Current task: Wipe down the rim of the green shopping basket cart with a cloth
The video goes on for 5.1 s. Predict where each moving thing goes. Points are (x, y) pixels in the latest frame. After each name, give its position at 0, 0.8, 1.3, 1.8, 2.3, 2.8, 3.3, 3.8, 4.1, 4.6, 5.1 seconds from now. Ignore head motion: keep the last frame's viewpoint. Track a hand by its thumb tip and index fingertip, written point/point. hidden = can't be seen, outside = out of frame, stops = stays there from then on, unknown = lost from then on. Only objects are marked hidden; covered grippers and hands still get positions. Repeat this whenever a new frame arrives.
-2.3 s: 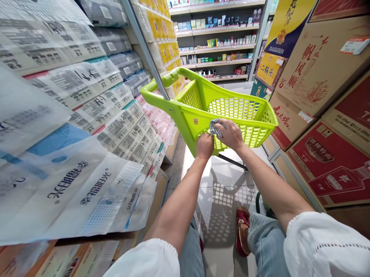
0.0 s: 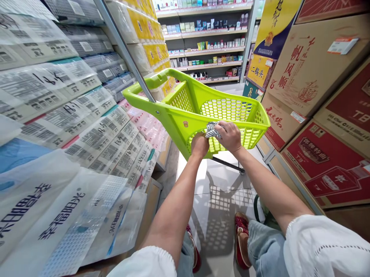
green shopping cart: (202, 112) (202, 112) (202, 110) (202, 111) (199, 111) (198, 109) (194, 108) (191, 109) stops
striped cloth: (214, 131) (209, 125) (206, 114) (228, 116) (227, 119) (218, 118) (215, 119) (226, 122) (216, 123) (222, 122) (214, 144)
left hand: (208, 137)/(209, 138) (208, 136)/(208, 140) (202, 113)/(203, 115) (206, 113)/(204, 118) (205, 114)/(203, 118) (203, 115)/(202, 118) (211, 119)/(211, 122) (210, 119)/(209, 123) (208, 120)/(207, 124) (215, 123)/(215, 124) (216, 120)/(215, 122)
right hand: (216, 134)/(214, 128) (212, 128)/(210, 119) (205, 116)/(208, 110) (224, 118)/(230, 117) (224, 121)/(229, 116) (216, 120)/(220, 116) (214, 121)/(217, 119) (223, 124)/(226, 120) (217, 125)/(219, 120) (223, 130)/(226, 120) (218, 145)/(213, 142)

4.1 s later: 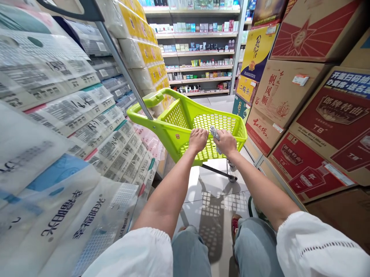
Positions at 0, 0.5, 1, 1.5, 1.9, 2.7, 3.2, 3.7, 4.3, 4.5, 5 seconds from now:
striped cloth: (215, 135) (219, 134) (212, 152) (213, 138) (211, 148) (214, 132) (212, 149) (218, 141) (218, 132) (215, 144) (220, 134)
left hand: (209, 133)/(207, 136) (214, 135)/(214, 136) (214, 133)/(213, 134) (211, 132)/(210, 132) (212, 132)/(210, 131) (211, 132)/(210, 131) (212, 130)/(209, 130) (221, 128)/(219, 130) stops
right hand: (216, 137)/(217, 132) (221, 141)/(223, 133) (216, 153)/(212, 151) (215, 140)/(213, 135) (214, 148)/(211, 145) (217, 137)/(214, 132) (215, 149)/(212, 148) (221, 141)/(218, 138) (222, 134)/(219, 131) (219, 146)/(215, 144) (222, 136)/(219, 132)

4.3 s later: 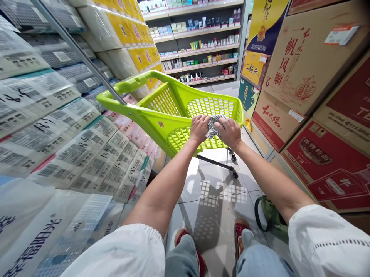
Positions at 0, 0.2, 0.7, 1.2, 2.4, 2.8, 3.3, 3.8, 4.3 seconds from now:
striped cloth: (213, 126) (211, 141) (215, 128) (217, 142) (220, 137) (221, 139) (219, 119) (225, 125) (240, 126)
left hand: (212, 122)/(212, 123) (213, 120)/(212, 122) (214, 121)/(212, 123) (217, 119)/(214, 121) (220, 118)/(218, 122) (219, 119)/(218, 122) (218, 123)/(217, 125) (220, 122)/(218, 126) (220, 123)/(219, 128)
right hand: (218, 129)/(214, 124) (215, 144)/(211, 141) (219, 130)/(215, 125) (220, 142)/(216, 140) (224, 139)/(221, 134) (225, 140)/(222, 136) (219, 124)/(223, 116) (226, 125)/(229, 121) (240, 129)/(242, 126)

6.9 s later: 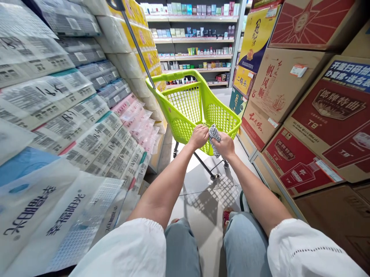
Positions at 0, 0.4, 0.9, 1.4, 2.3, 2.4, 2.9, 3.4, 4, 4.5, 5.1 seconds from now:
green shopping cart: (194, 112) (197, 113) (200, 111) (195, 110) (188, 111) (188, 111) (188, 110) (186, 110) (186, 111) (191, 113) (189, 116)
striped cloth: (214, 136) (220, 137) (219, 142) (213, 150) (207, 148) (207, 151) (207, 149) (217, 129) (220, 131) (212, 135) (211, 135)
left hand: (210, 132)/(209, 136) (210, 137)/(208, 139) (218, 135)/(216, 137) (218, 132)/(215, 135) (212, 131)/(209, 135) (211, 131)/(208, 135) (211, 131)/(208, 134) (213, 131)/(212, 136) (211, 134)/(209, 140) (203, 137)/(202, 141) (198, 142)/(197, 145)
right hand: (213, 138)/(215, 139) (220, 139)/(220, 136) (217, 145)/(219, 138) (217, 151)/(215, 147) (211, 149)/(209, 145) (211, 150)/(208, 147) (210, 151)/(209, 146) (218, 133)/(221, 124) (219, 128)/(221, 131) (209, 133)/(215, 134) (209, 136)/(212, 136)

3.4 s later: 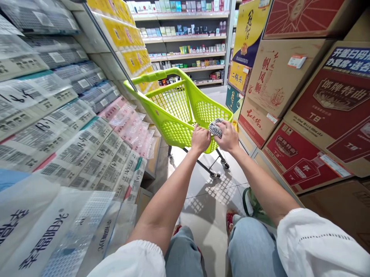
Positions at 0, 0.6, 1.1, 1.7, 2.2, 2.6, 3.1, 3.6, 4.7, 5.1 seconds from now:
green shopping cart: (180, 110) (180, 112) (185, 113) (184, 117) (187, 115) (195, 111) (200, 110) (197, 110) (183, 111) (183, 111)
striped cloth: (216, 129) (219, 131) (210, 136) (209, 135) (213, 135) (198, 138) (213, 134) (222, 131) (191, 144) (191, 149)
left hand: (211, 132)/(210, 137) (209, 135)/(208, 142) (201, 138)/(200, 142) (195, 144)/(195, 148) (195, 142)/(196, 146) (195, 140)/(195, 144) (203, 138)/(202, 141) (203, 137)/(203, 142) (186, 137)/(184, 144) (187, 137)/(184, 144)
right hand: (216, 133)/(219, 124) (217, 127)/(219, 130) (207, 134)/(213, 135) (207, 138)/(211, 136) (212, 135)/(216, 136) (197, 141)/(200, 139) (211, 137)/(216, 132) (219, 135)/(222, 130) (192, 149)/(191, 143) (192, 154)/(188, 151)

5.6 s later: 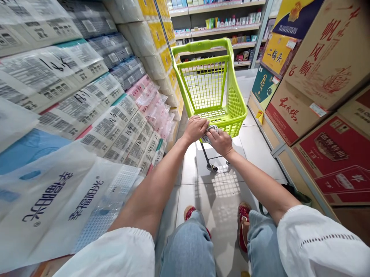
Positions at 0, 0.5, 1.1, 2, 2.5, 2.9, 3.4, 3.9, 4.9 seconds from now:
striped cloth: (210, 133) (209, 133) (216, 138) (212, 139) (211, 140) (216, 144) (214, 140) (223, 130) (221, 145)
left hand: (209, 122)/(206, 129) (209, 120)/(205, 128) (217, 119)/(210, 126) (210, 125)/(204, 132) (209, 125)/(204, 132) (210, 124)/(205, 132) (209, 124)/(205, 132) (218, 118)/(213, 127) (219, 121)/(214, 130)
right hand: (210, 138)/(206, 133) (210, 137)/(207, 131) (217, 143)/(215, 136) (213, 144)/(210, 137) (212, 143)/(210, 137) (216, 146)/(213, 141) (215, 145)/(212, 140) (220, 138)/(219, 129) (221, 148)/(219, 142)

